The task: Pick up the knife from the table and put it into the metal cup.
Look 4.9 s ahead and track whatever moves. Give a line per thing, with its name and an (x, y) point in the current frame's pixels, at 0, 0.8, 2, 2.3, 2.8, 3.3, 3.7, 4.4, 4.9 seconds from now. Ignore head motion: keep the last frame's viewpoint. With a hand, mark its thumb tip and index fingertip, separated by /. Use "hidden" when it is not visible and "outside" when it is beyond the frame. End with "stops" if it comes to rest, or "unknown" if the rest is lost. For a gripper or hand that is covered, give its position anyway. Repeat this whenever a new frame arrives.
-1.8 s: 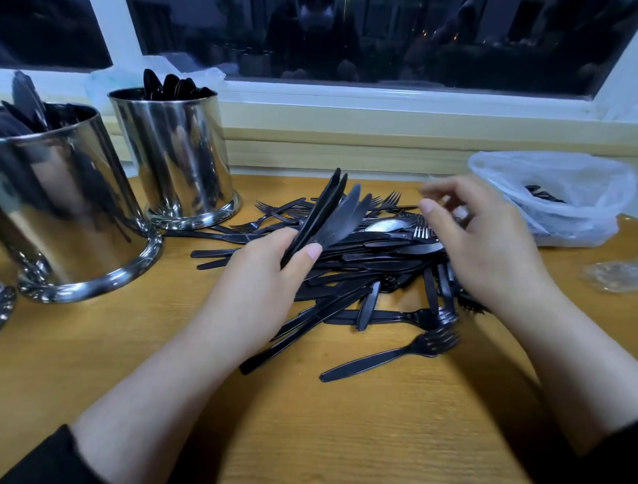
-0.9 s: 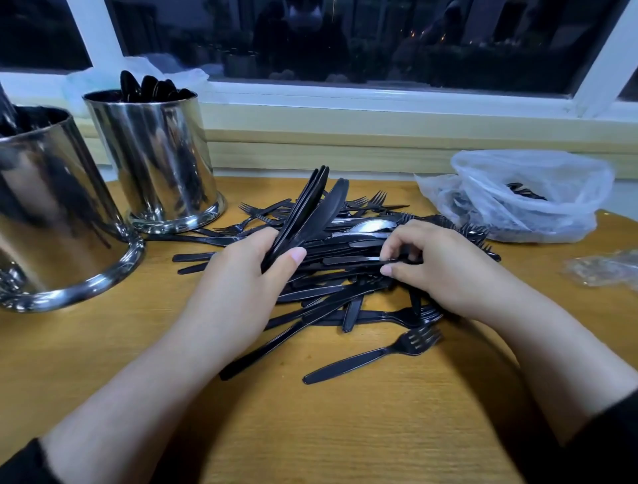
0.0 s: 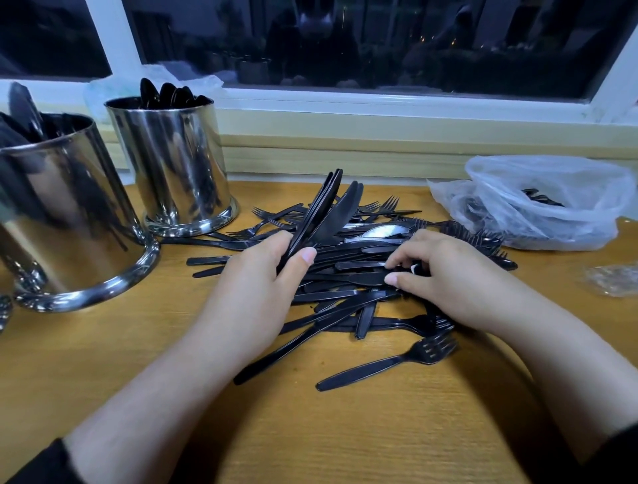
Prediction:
bunch of black plastic knives: (310, 230) (314, 227) (318, 243) (318, 243) (312, 228) (321, 231) (288, 223) (310, 230) (327, 252)
left hand: (310, 245)/(293, 280) (310, 240)/(310, 265) (323, 258)/(301, 288) (323, 258)/(299, 288) (313, 246)/(299, 279) (324, 252)/(314, 279) (295, 238)/(288, 266) (311, 249)/(309, 268) (346, 275)/(327, 295)
right hand: (382, 278)/(381, 268) (393, 240)/(389, 241) (411, 253)/(406, 247) (412, 257)/(412, 244) (413, 236)/(414, 240) (388, 239)/(388, 230) (371, 294)/(367, 286) (385, 250)/(377, 254) (380, 233)/(385, 209)

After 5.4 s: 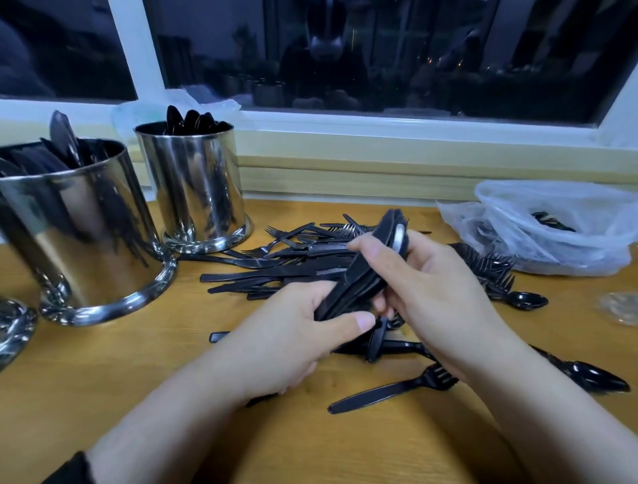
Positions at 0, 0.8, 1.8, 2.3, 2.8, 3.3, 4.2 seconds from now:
bunch of black plastic knives: (354, 279) (120, 204) (56, 159) (56, 159) hidden hidden hidden
bunch of black plastic knives: hidden hidden hidden (310, 358) (312, 337) (283, 275) (297, 286)
left hand: (369, 313)/(355, 332) (68, 253)/(51, 271) (118, 292)/(128, 296) (344, 324)/(329, 319) (339, 350)/(334, 323) (277, 274)/(279, 279) (285, 286)/(293, 295)
right hand: (362, 242)/(354, 257) (15, 125)/(78, 176) (243, 196)/(255, 211) (358, 315)/(351, 305) (349, 322)/(344, 325) (346, 281)/(345, 289) (330, 291)/(330, 294)

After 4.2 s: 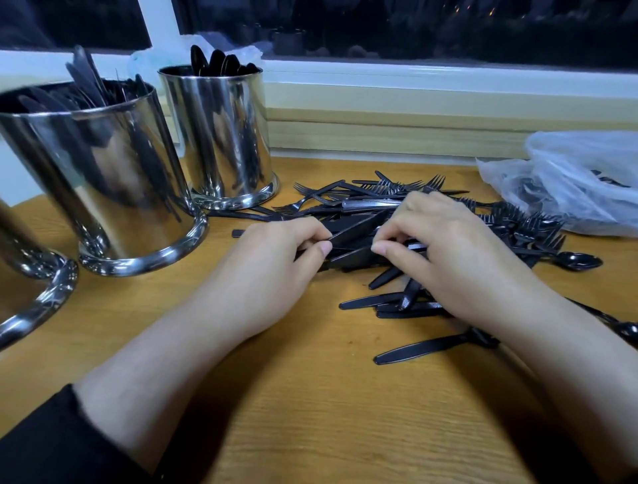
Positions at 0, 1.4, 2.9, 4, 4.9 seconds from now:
bunch of black plastic knives: (339, 239) (366, 216) (376, 216) (362, 211) (381, 230)
left hand: (327, 239)/(335, 248) (359, 227)/(356, 257) (368, 229)/(370, 271) (364, 223)/(353, 252) (374, 240)/(394, 265)
right hand: (377, 243)/(374, 248) (447, 257)/(450, 247) (442, 259)/(442, 247) (437, 228)/(433, 229) (436, 232)/(436, 222)

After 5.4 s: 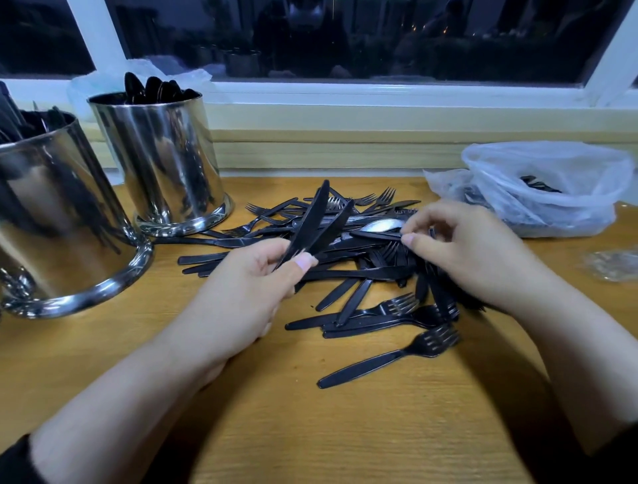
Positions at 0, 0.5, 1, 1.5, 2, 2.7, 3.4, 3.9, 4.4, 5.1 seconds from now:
bunch of black plastic knives: (307, 237) (299, 220) (312, 235) (219, 206) (210, 197) (263, 232) (218, 206) (213, 198) (204, 173) (248, 212)
left hand: (305, 250)/(322, 261) (298, 240)/(313, 259) (311, 254)/(320, 279) (221, 226)/(216, 258) (210, 214)/(211, 244) (259, 253)/(253, 288) (226, 225)/(206, 260) (217, 216)/(210, 258) (213, 206)/(220, 245) (250, 235)/(239, 265)
right hand: (402, 235)/(405, 238) (385, 261)/(388, 263) (364, 239)/(357, 211) (304, 246)/(301, 227) (303, 252)/(296, 254) (303, 222)/(291, 213) (310, 258)/(297, 238) (320, 228)/(318, 231) (316, 204)/(319, 226) (335, 255)/(340, 257)

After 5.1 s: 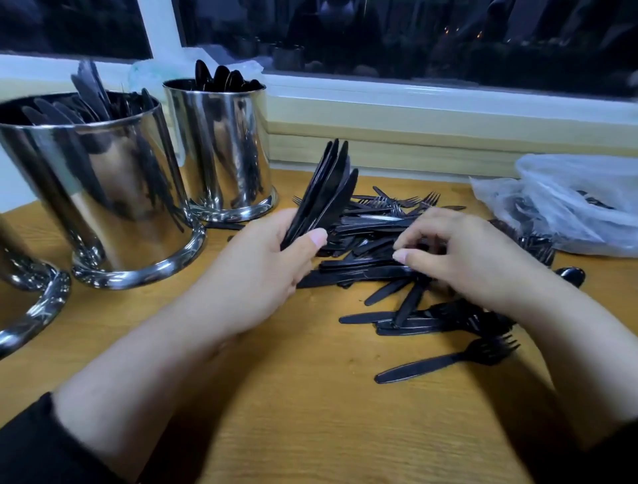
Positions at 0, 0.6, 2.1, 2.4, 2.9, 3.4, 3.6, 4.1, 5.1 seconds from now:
bunch of black plastic knives: (319, 205) (307, 187) (298, 195) (318, 217) (299, 190) (317, 210) (323, 219) (341, 230) (341, 239)
left hand: (319, 227)/(306, 256) (309, 212)/(305, 249) (299, 220)/(284, 247) (318, 237)/(307, 264) (304, 226)/(299, 252) (328, 245)/(329, 256) (332, 252)/(329, 267) (358, 261)/(344, 284) (355, 279)/(323, 286)
right hand: (394, 254)/(398, 257) (397, 236)/(391, 245) (362, 260)/(342, 253) (355, 255)/(338, 246) (429, 198)/(415, 225) (412, 220)/(407, 220) (400, 234)/(395, 214) (386, 219)/(393, 199) (385, 216)/(374, 213)

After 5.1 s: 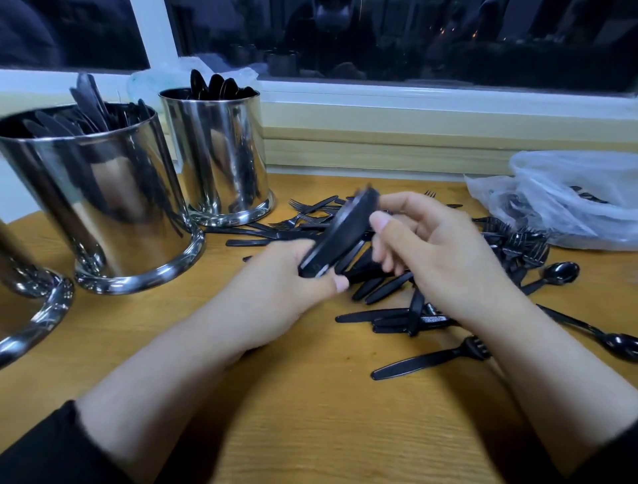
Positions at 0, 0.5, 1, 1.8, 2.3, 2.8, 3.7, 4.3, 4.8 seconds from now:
bunch of black plastic knives: (334, 239) (341, 216) (353, 224) (335, 206) (337, 216) (360, 247) (325, 244) (238, 242) outside
left hand: (349, 278)/(318, 285) (350, 242)/(337, 260) (355, 247)/(331, 271) (336, 228)/(313, 256) (337, 227)/(331, 255) (368, 285)/(343, 293) (361, 289)/(337, 293) (305, 282)/(276, 303) (54, 167)/(50, 139)
right hand: (376, 215)/(366, 213) (451, 222)/(443, 232) (413, 269)/(398, 252) (420, 243)/(413, 247) (404, 246)/(388, 248) (403, 246)/(398, 238) (322, 164)/(307, 144) (231, 185)/(261, 225) outside

